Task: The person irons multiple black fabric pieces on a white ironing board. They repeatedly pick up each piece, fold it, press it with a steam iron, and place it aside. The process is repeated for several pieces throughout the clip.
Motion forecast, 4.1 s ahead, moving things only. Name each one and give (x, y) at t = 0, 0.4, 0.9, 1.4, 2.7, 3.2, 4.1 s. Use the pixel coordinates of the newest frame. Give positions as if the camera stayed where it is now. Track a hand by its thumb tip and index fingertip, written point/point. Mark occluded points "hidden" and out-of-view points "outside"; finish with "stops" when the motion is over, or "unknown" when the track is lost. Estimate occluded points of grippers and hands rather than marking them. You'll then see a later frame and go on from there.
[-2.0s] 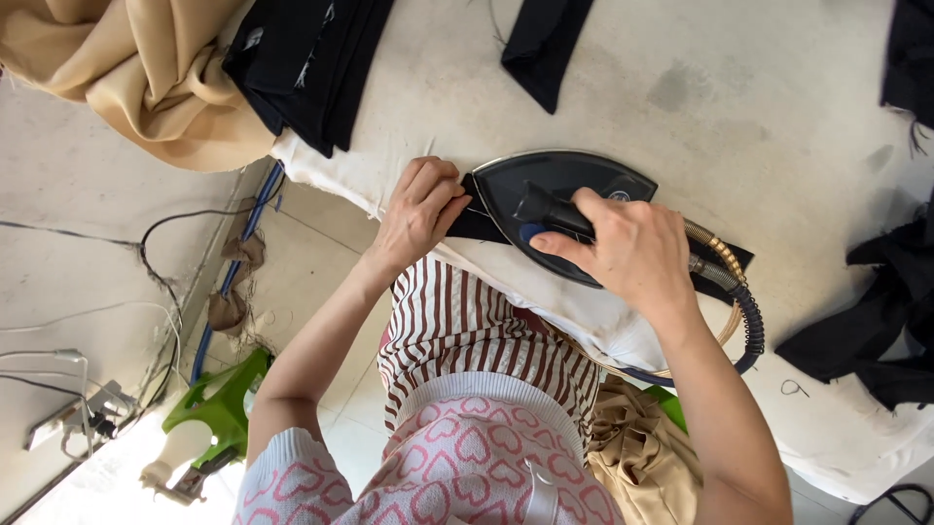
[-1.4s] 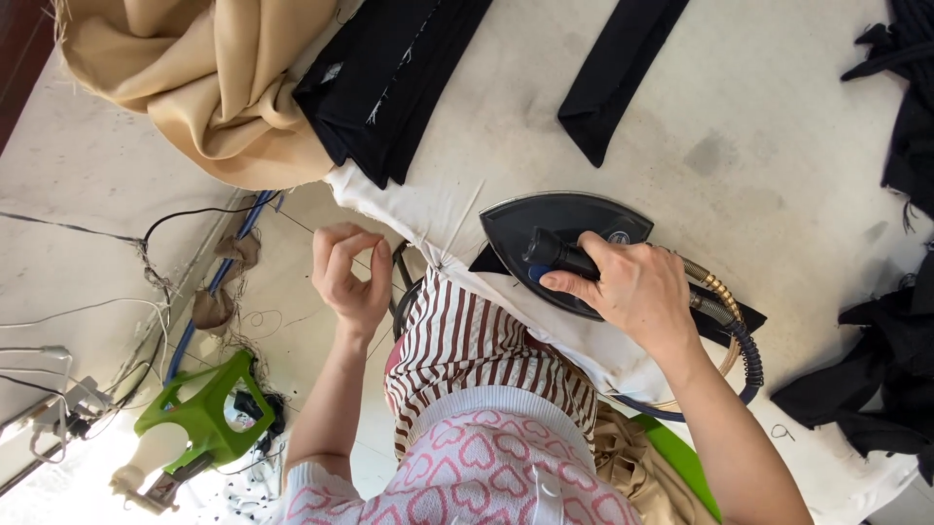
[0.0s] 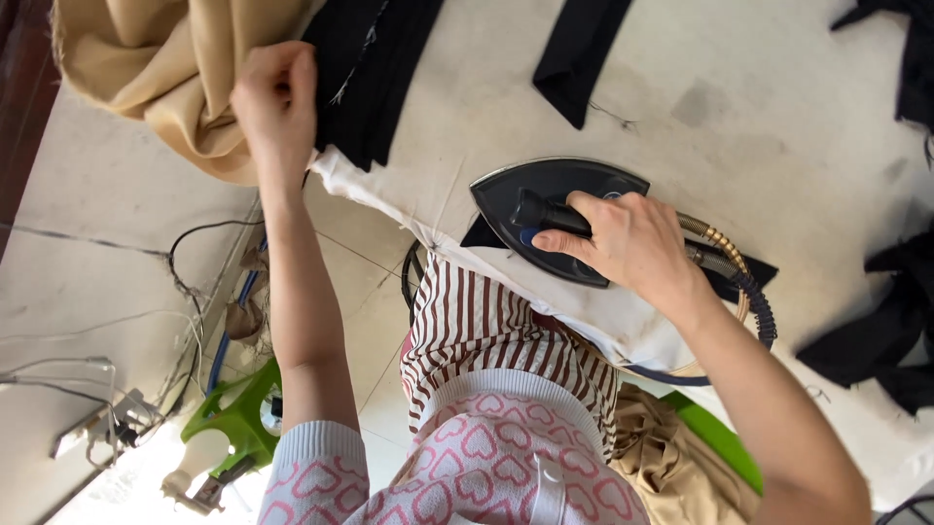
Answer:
steam iron: (558, 214) (594, 228) (705, 257) (821, 272) (869, 261) stops
black fabric strip: (620, 252) (620, 252) (620, 252) (653, 258) outside (655, 51) outside
bunch of black fabric strips: (579, 52) (579, 52) (579, 52) (579, 52) outside (689, 55) outside
left hand: (297, 57)/(310, 52) (294, 111)/(309, 106) (444, 171)/(455, 170) (620, 229)/(624, 222) (607, 19)/outside (634, 55)/(630, 20) outside
right hand: (538, 245)/(581, 213) (571, 247)/(617, 230) (720, 255)/(746, 256) (866, 251)/(867, 285) outside/(926, 267) outside/(930, 263) outside

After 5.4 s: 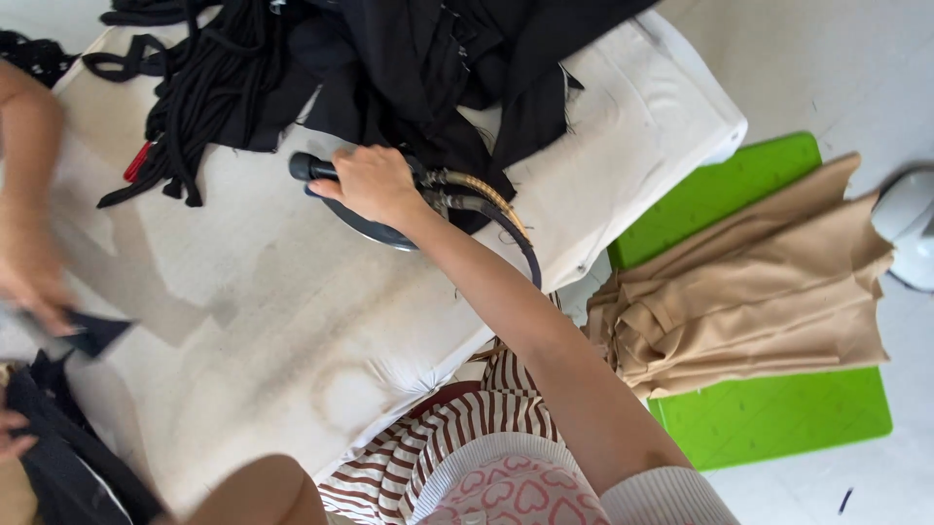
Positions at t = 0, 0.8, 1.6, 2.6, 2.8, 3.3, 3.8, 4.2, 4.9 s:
steam iron: (365, 201) (369, 237) (375, 186) (264, 317) (245, 389) (260, 418) (394, 197) (370, 204) (372, 194)
black fabric strip: hidden (198, 175) (206, 376) (181, 402) (176, 389) (176, 389) (220, 368) (201, 378) (243, 423)
left hand: (140, 397)/(177, 355) (147, 211)/(121, 225) (281, 425)/(246, 413) (271, 457)/(267, 445) (269, 496)/(263, 486) outside (276, 456)/(254, 445) (238, 458)/(242, 450) outside/(157, 524)
right hand: (313, 185)/(349, 177) (313, 237)/(357, 212) (325, 184)/(360, 187) (216, 351)/(239, 313) (219, 441)/(230, 388) (236, 486)/(253, 427) (328, 207)/(371, 186) (296, 225)/(295, 178) (279, 291)/(270, 292)

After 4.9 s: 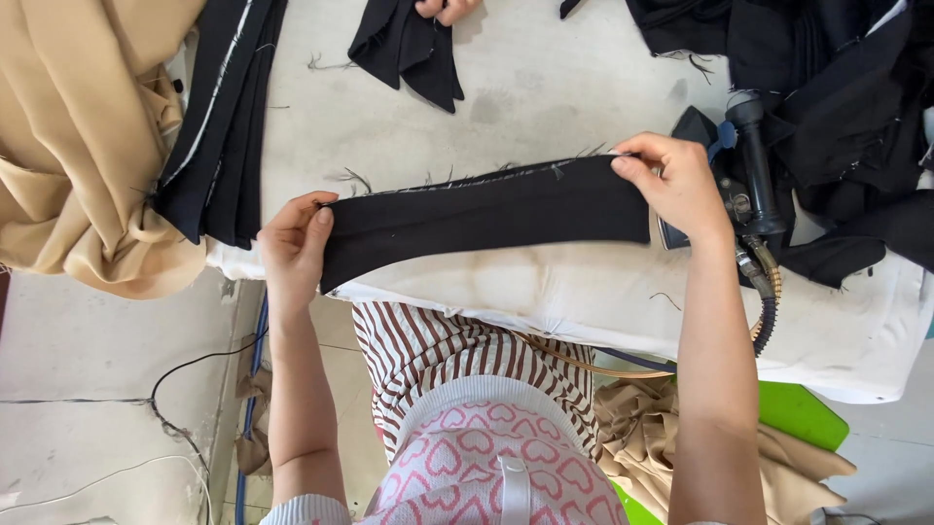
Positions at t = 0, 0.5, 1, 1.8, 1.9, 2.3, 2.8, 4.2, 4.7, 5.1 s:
black fabric strip: (485, 211) (512, 201) (541, 347) (502, 202) (503, 204) (515, 199) (518, 197) (505, 207) stops
left hand: (324, 211)/(333, 201) (518, 306)/(532, 300) (484, 332)/(495, 300) (434, 188)/(438, 181) (432, 186)/(435, 191) (466, 214)/(451, 207) (478, 188)/(476, 185) (550, 210)/(569, 186) (558, 210)/(583, 182) (558, 207)/(583, 180)
right hand: (616, 159)/(612, 151) (504, 256)/(497, 227) (598, 327)/(570, 319) (581, 167)/(577, 159) (586, 171)/(583, 165) (587, 178)/(585, 170) (588, 180)/(580, 157) (614, 207)/(604, 177) (614, 211)/(603, 175) (744, 141)/(750, 161)

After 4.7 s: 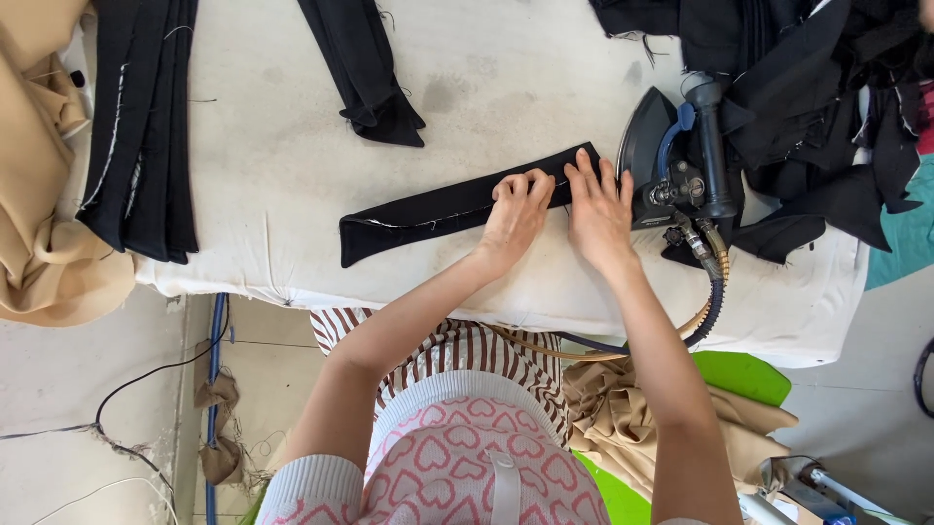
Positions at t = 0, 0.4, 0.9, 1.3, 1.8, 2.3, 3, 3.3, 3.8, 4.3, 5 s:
steam iron: (670, 156) (668, 156) (641, 174) (649, 159) (608, 165) (580, 165) (580, 164) (577, 160) (419, 203) (358, 199) (363, 202)
black fabric strip: (470, 201) (477, 202) (472, 204) (468, 206) (468, 205) (472, 200) (443, 205) stops
left hand: (524, 206)/(548, 176) (524, 203)/(549, 175) (525, 203)/(550, 176) (524, 202)/(548, 176) (519, 201)/(536, 176) (399, 200)/(409, 192) (334, 219)/(347, 213) (330, 226)/(345, 213) (322, 236)/(334, 226) (219, 324)/(260, 311) (71, 200)/(78, 199)
right hand: (581, 206)/(568, 170) (703, 133)/(708, 152) (666, 165)/(678, 184) (687, 163)/(686, 190) (628, 159)/(651, 179) (586, 138)/(623, 163) (590, 140)/(634, 165) (586, 142)/(629, 163) (413, 214)/(458, 194) (340, 215)/(392, 193) (347, 214)/(387, 171)

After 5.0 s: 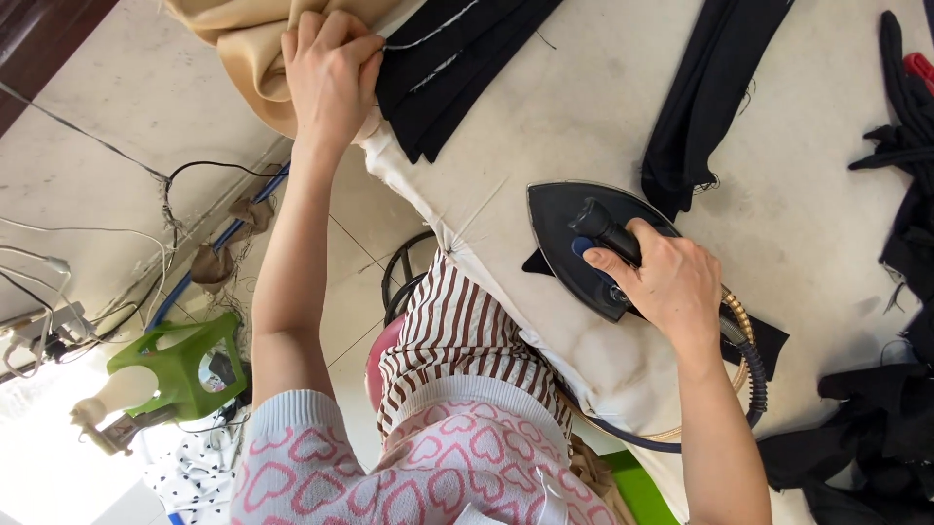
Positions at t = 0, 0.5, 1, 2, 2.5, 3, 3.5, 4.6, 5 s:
steam iron: (598, 245) (598, 248) (600, 250) (600, 252) (603, 253) (604, 257) (604, 261) (632, 274) (629, 256)
black fabric strip: hidden hidden hidden hidden hidden hidden hidden (523, 147) (510, 162)
left hand: (378, 43)/(381, 44) (384, 48)/(389, 26) (405, 22)/(401, 16) (396, 37)/(429, 37) (430, 35)/(427, 33) (408, 15)/(412, 21) (424, 10)/(418, 25) (463, 231)/(460, 208) (453, 244)/(454, 217)
right hand: (590, 254)/(634, 234) (590, 252)/(635, 232) (590, 253)/(635, 229) (590, 252)/(634, 226) (591, 251)/(634, 227) (591, 253)/(635, 227) (589, 253)/(633, 233) (591, 251)/(633, 272) (594, 250)/(638, 274)

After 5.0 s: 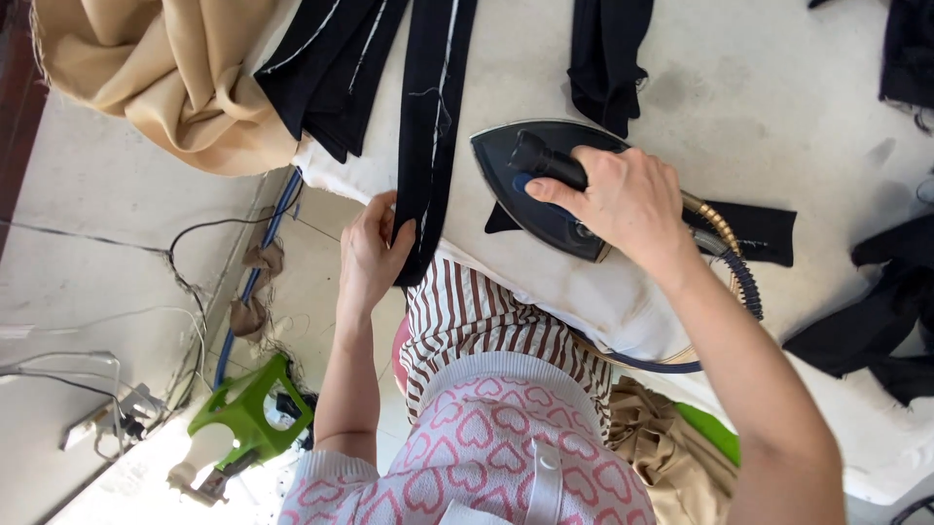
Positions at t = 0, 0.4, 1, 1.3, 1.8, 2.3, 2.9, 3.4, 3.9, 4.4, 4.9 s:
steam iron: (550, 184) (625, 208) (815, 237) (899, 242) (893, 257) stops
black fabric strip: (642, 223) (642, 223) (632, 220) (634, 213) (627, 222) (636, 238) (549, 214) outside (555, 19) stops
black fabric strip: (432, 131) (452, 295) (440, 233) (418, 232) (416, 249) (433, 252) (406, 238) (487, 210) (518, 259) (623, 228) (676, 222)
left hand: (405, 230)/(397, 204) (425, 380)/(418, 359) (556, 223)/(552, 204) (509, 176)/(504, 165) (510, 222)/(504, 209) (504, 222)/(519, 209) (416, 211)/(421, 195) (503, 140)/(496, 114) (534, 248)/(508, 218) (583, 259)/(590, 251) (610, 303)/(636, 243)
right hand: (532, 190)/(590, 199) (623, 196)/(677, 221) (855, 213)/(864, 264) (869, 228)/(901, 197) (766, 211)/(773, 214) (826, 178)/(826, 166) (685, 232)/(697, 203) outside (562, 259)/(567, 249) (659, 285)/(664, 271) (647, 334)/(659, 325)

